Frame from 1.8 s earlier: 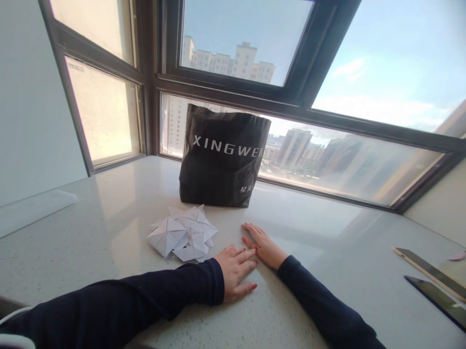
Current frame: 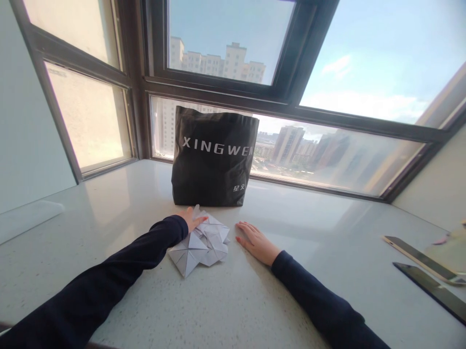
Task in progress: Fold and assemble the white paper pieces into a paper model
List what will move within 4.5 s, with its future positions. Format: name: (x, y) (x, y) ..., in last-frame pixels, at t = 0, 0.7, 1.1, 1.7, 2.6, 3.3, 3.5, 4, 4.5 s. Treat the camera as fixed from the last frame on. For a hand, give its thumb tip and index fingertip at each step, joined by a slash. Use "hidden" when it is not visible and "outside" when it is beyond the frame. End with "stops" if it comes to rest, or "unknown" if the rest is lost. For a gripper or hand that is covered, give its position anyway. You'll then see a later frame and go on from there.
pile of folded white paper pieces: (208, 238) (227, 242) (228, 243) (223, 233) (228, 240) (225, 241) (225, 240) (227, 231) (220, 236)
white paper square with diagonal folds: (187, 254) (210, 258) (209, 266) (203, 280) stops
left hand: (207, 218)/(196, 215) (204, 216)/(204, 212) (216, 226)/(212, 212) (206, 205)/(205, 199) (222, 223)/(221, 207) (217, 228)/(214, 215) (220, 232)/(223, 213) (215, 219)/(219, 203) (202, 211)/(212, 204)
right hand: (237, 238)/(235, 227) (257, 236)/(240, 224) (234, 246)/(236, 218) (249, 219)/(251, 213) (242, 226)/(240, 223) (229, 250)/(233, 222) (227, 250)/(232, 219) (251, 219)/(252, 214) (246, 253)/(232, 247)

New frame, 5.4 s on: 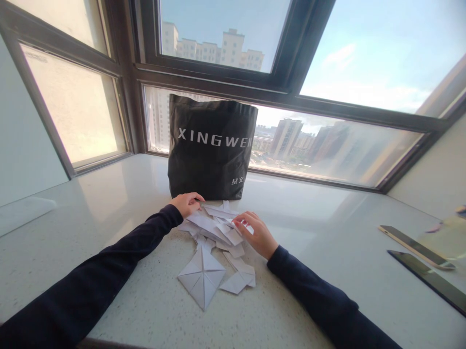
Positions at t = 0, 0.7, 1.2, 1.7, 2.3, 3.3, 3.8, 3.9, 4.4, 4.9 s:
pile of folded white paper pieces: (217, 231) (220, 235) (221, 232) (225, 239) (223, 244) (226, 244) (227, 238) (226, 237) (229, 242) (229, 243)
white paper square with diagonal folds: (202, 276) (202, 276) (202, 276) (201, 276) (216, 215) (221, 231) (218, 223) (214, 223) hidden hidden
left hand: (199, 206)/(204, 204) (210, 221)/(211, 212) (203, 215)/(220, 215) (195, 290)/(217, 256) (219, 222)/(215, 215) (223, 241)/(223, 214) (216, 214)/(220, 208) (211, 215)/(217, 211) (223, 227)/(225, 218) (226, 238)/(228, 218)
right hand: (237, 224)/(233, 224) (224, 255)/(223, 222) (241, 220)/(240, 207) (225, 247)/(227, 213) (226, 250)/(229, 214) (232, 237)/(229, 215) (243, 217)/(244, 204) (246, 216)/(241, 205) (241, 215)/(234, 212) (237, 217)/(229, 210)

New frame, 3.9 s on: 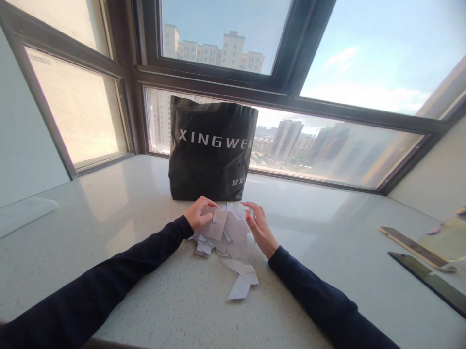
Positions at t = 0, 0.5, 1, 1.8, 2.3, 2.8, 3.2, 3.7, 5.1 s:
left hand: (212, 216)/(218, 212) (223, 228)/(225, 219) (226, 239)/(228, 219) (207, 219)/(211, 220) (211, 217)/(198, 219) unknown
right hand: (246, 218)/(241, 206) (241, 216)/(234, 213) (238, 219)/(229, 212) (248, 217)/(237, 220) (241, 266)/(232, 224) (233, 231)/(231, 224) (246, 219)/(241, 229) (231, 260)/(229, 222) (257, 226)/(243, 212)

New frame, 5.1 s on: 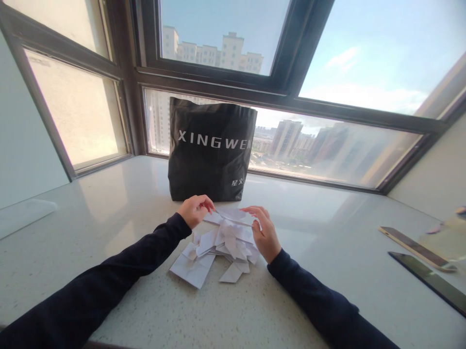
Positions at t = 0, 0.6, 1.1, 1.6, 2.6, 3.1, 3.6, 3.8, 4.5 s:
pile of folded white paper pieces: (221, 243) (221, 245) (219, 243) (218, 233) (216, 229) (211, 226) (203, 224) (194, 222) (185, 240)
left hand: (204, 211)/(212, 213) (221, 254)/(228, 226) (185, 272)/(213, 225) (208, 230)/(208, 204) (237, 283)/(244, 237) (245, 285)/(256, 260) (222, 274)/(221, 250) (219, 252)/(205, 251) (203, 226)/(206, 223)
right hand: (257, 227)/(242, 213) (247, 238)/(232, 235) (252, 273)/(237, 223) (235, 231)/(238, 209) (241, 219)/(232, 212) (238, 220)/(227, 217) (242, 216)/(233, 217) stops

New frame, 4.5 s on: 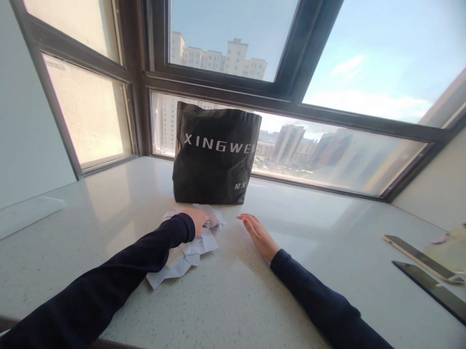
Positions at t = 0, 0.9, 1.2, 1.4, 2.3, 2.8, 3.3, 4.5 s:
pile of folded white paper pieces: (189, 241) (184, 246) (183, 241) (183, 233) (165, 226) (158, 230) stops
left hand: (207, 228)/(210, 225) (206, 212)/(204, 212) (223, 267)/(210, 269) (213, 322)/(193, 324) (171, 252)/(161, 263) (227, 297)/(213, 293) (247, 288)/(235, 284) (247, 285)/(232, 286)
right hand: (245, 220)/(236, 220) (233, 231)/(229, 221) (228, 242)/(221, 222) (230, 238)/(223, 219) (191, 235)/(191, 224) (188, 224)/(183, 213) (198, 218)/(190, 216) (220, 236)/(218, 221)

